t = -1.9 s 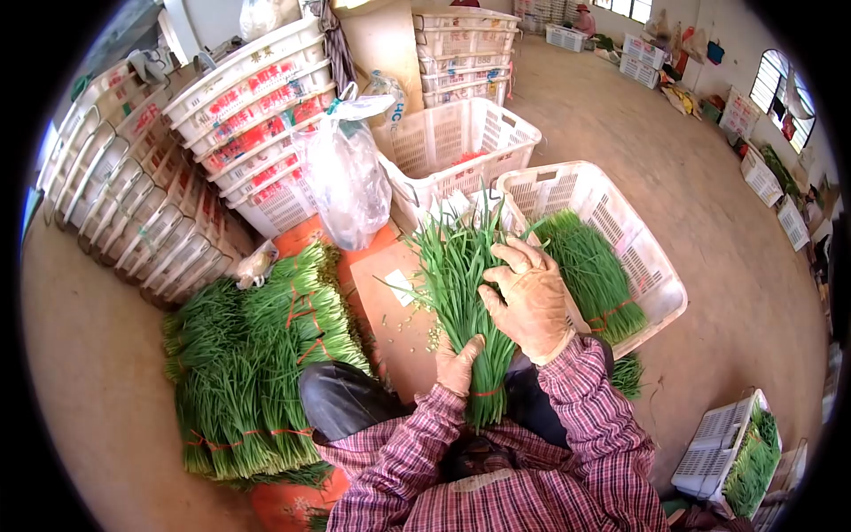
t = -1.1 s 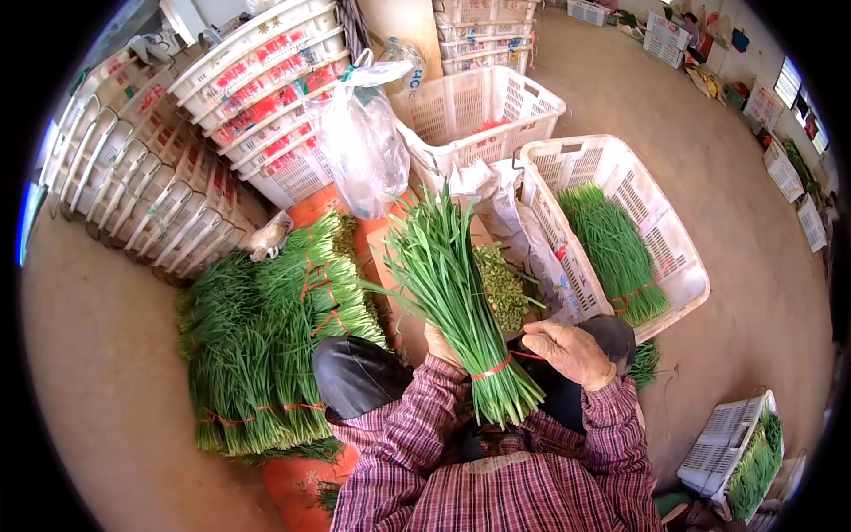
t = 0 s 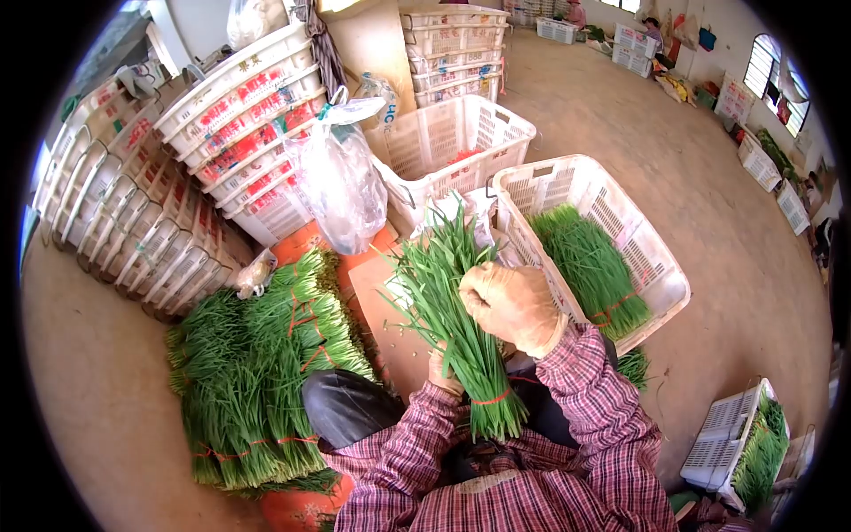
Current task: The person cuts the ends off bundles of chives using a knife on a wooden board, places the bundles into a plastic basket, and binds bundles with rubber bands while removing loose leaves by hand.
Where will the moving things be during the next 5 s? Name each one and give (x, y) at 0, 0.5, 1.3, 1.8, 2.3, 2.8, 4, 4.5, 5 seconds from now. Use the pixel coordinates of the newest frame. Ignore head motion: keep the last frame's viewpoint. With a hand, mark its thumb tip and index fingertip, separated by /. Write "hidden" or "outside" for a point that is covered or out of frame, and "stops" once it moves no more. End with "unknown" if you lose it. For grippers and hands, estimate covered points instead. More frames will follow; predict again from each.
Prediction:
chive bundle with red band: (460, 323) (472, 323) (485, 244) (495, 329) (448, 310) (553, 201) (618, 266) (615, 264) (626, 273)
left hand: (445, 335)/(463, 321) (455, 333)/(476, 321) (481, 324)/(506, 305) (441, 332)/(461, 319) (416, 312)/(435, 299) (501, 172)/(519, 171) (576, 273)/(581, 259) stops
right hand: (470, 288)/(471, 284) (487, 294)/(484, 277) (519, 278)/(524, 276) (559, 258)/(556, 261) (484, 366)/(498, 322) (593, 250)/(607, 214) (628, 287)/(640, 273) (623, 284)/(634, 277) (638, 290)/(643, 286)

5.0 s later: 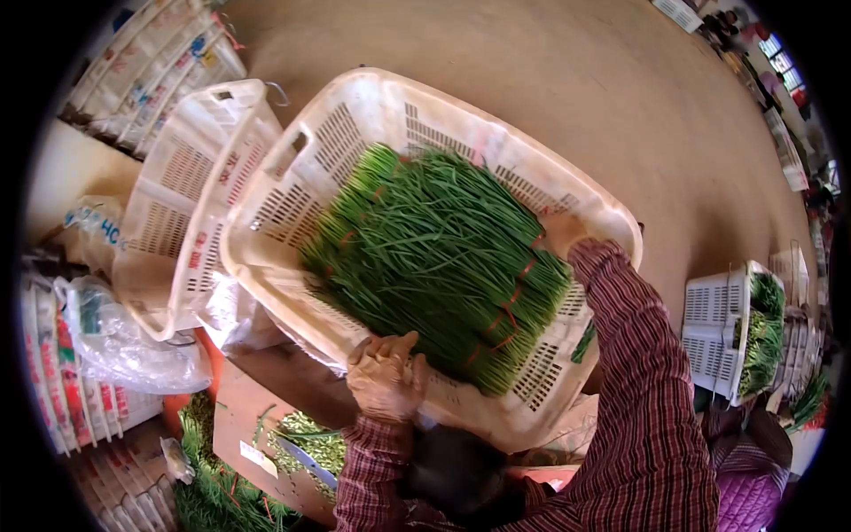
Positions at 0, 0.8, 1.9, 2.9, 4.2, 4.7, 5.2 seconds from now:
chive bundle with red band: hidden hidden hidden hidden (206, 491) (206, 472) (209, 521)
knife with dark blade: (310, 463) (310, 463) (310, 463) (310, 463) (324, 473) (321, 464) (316, 478)
left hand: (415, 360)/(414, 336) (415, 359)/(410, 338) outside outside (254, 505)/(233, 506) (225, 468)/(197, 455) (229, 530)/(202, 512)
right hand: (542, 241)/(548, 226) (548, 246)/(550, 222) (529, 481)/(519, 470) (425, 523)/(406, 511) (377, 506)/(368, 478) (379, 501)/(374, 474) (360, 513)/(354, 479)

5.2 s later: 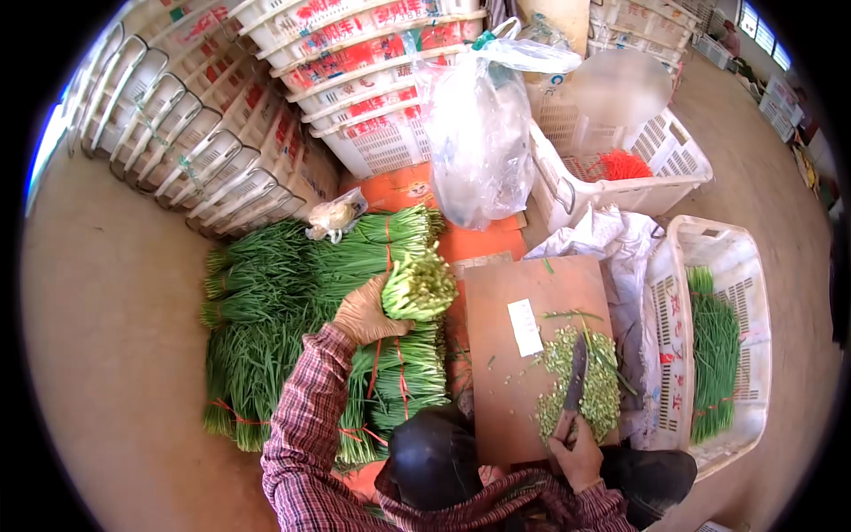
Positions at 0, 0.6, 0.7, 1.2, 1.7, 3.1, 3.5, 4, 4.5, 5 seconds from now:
chive bundle with red band: (399, 295) (372, 408) (367, 403) hidden hidden hidden hidden hidden hidden hidden
chive bundle with red band: (379, 229) (379, 229) (379, 229) (389, 225) (390, 230) (497, 381) (486, 397) (479, 404) (475, 399) (475, 396)
knife with dark blade: (573, 388) (575, 386) (576, 384) hidden hidden (601, 411) (611, 436) (589, 445) stops
left hand: (414, 329)/(393, 279) (411, 402)/(415, 394) (410, 398)/(410, 386) (388, 231)/(388, 209) (396, 237)/(392, 218) (522, 412)/(527, 367) (552, 440)/(566, 374) (565, 439)/(567, 372) (562, 427)/(562, 381) (560, 421)/(559, 378)
right hand: (551, 443)/(578, 416) (557, 440)/(578, 416) (558, 439)/(578, 417) (577, 434)/(576, 436) (575, 414)/(570, 422) (603, 436)/(592, 439) (605, 468)/(600, 448) (581, 476)/(597, 459) (574, 478)/(590, 461) (574, 474)/(584, 469)

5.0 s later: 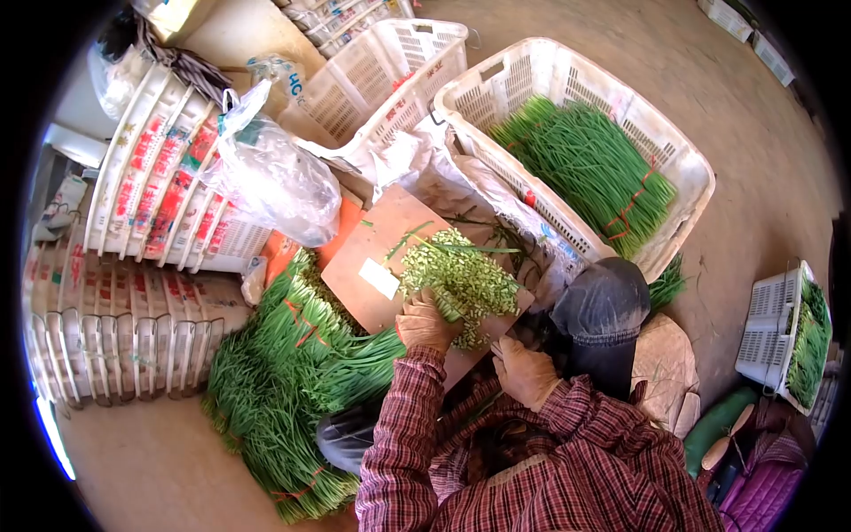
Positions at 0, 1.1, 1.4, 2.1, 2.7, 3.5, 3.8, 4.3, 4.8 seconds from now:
chive bundle with red band: (386, 354) (385, 353) (386, 354) (383, 358) (383, 354) (397, 346) (374, 341) (406, 373) (449, 364)
knife with dark blade: (481, 330) (464, 311) (476, 318) (479, 320) (461, 307) (461, 304) (450, 306) (430, 336) hidden
left hand: (460, 323)/(424, 293) (462, 316)/(424, 289) (463, 320)/(427, 293) (461, 320)/(422, 290) (465, 320)/(422, 290) (434, 359)/(392, 309) (397, 355)/(364, 309) (337, 376)/(348, 324) (382, 339)/(371, 270)
right hand: (496, 358)/(504, 347) (474, 329)/(485, 322) (482, 339)/(494, 331) (493, 347)/(505, 338) (471, 323)/(484, 314) (479, 337)/(487, 309) (473, 342)/(478, 308) (450, 380)/(445, 301) (464, 393)/(466, 335)

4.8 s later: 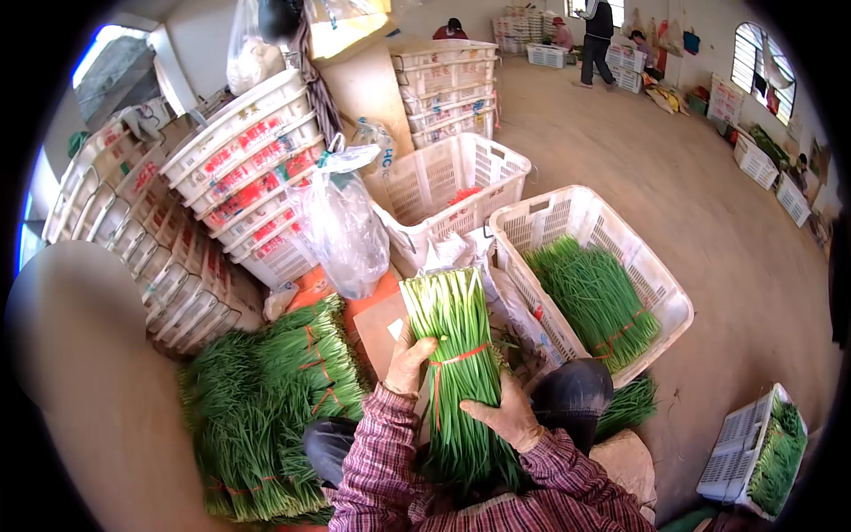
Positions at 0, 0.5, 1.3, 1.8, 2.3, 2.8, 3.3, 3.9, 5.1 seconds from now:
chive bundle with red band: (461, 379) (462, 382) (466, 391) (464, 393) (466, 400) (473, 401) (472, 400) (475, 400) (468, 390)
left hand: (431, 339)/(430, 304) (442, 306)/(422, 271) (404, 306)/(391, 273) (446, 362)/(450, 330) (451, 373)/(453, 334) (465, 373)/(463, 336) (467, 368)/(464, 332) (472, 369)/(465, 330) (474, 353)/(452, 321)
right hand: (465, 403)/(476, 368) (467, 409)/(477, 378) (476, 417)/(483, 385) (509, 368)/(526, 312) (485, 325)/(490, 295) (507, 303)/(510, 293) (507, 309)/(509, 293) (481, 341)/(484, 302) (511, 364)/(519, 320)

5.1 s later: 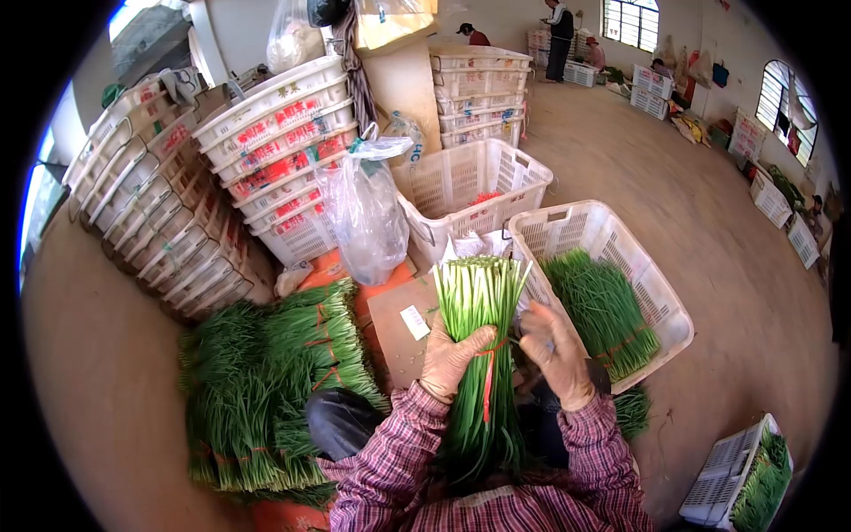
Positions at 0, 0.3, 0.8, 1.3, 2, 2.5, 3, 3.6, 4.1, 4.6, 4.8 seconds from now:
chive bundle with red band: (481, 366) (493, 359) (501, 369) (476, 361) (448, 300) (446, 307) (462, 314) (445, 308) (445, 304) (449, 314) (450, 322)
left hand: (492, 329)/(473, 300) (521, 350)/(480, 289) (502, 342)/(497, 301) (461, 314)/(466, 290) (419, 246)/(397, 225) (439, 253)/(421, 234) (461, 259)/(447, 236) (428, 244)/(415, 232) (422, 248)/(410, 240) (428, 260)/(416, 249) (435, 268)/(426, 255)
right hand: (526, 340)/(534, 306) (492, 371)/(499, 323) (533, 357)/(498, 333) (510, 356)/(497, 328) (493, 387)/(483, 379) (496, 365)/(494, 343) (457, 342)/(499, 271) (463, 375)/(464, 363) (454, 369)/(464, 361) (464, 373)/(471, 363) (474, 372)/(479, 365)

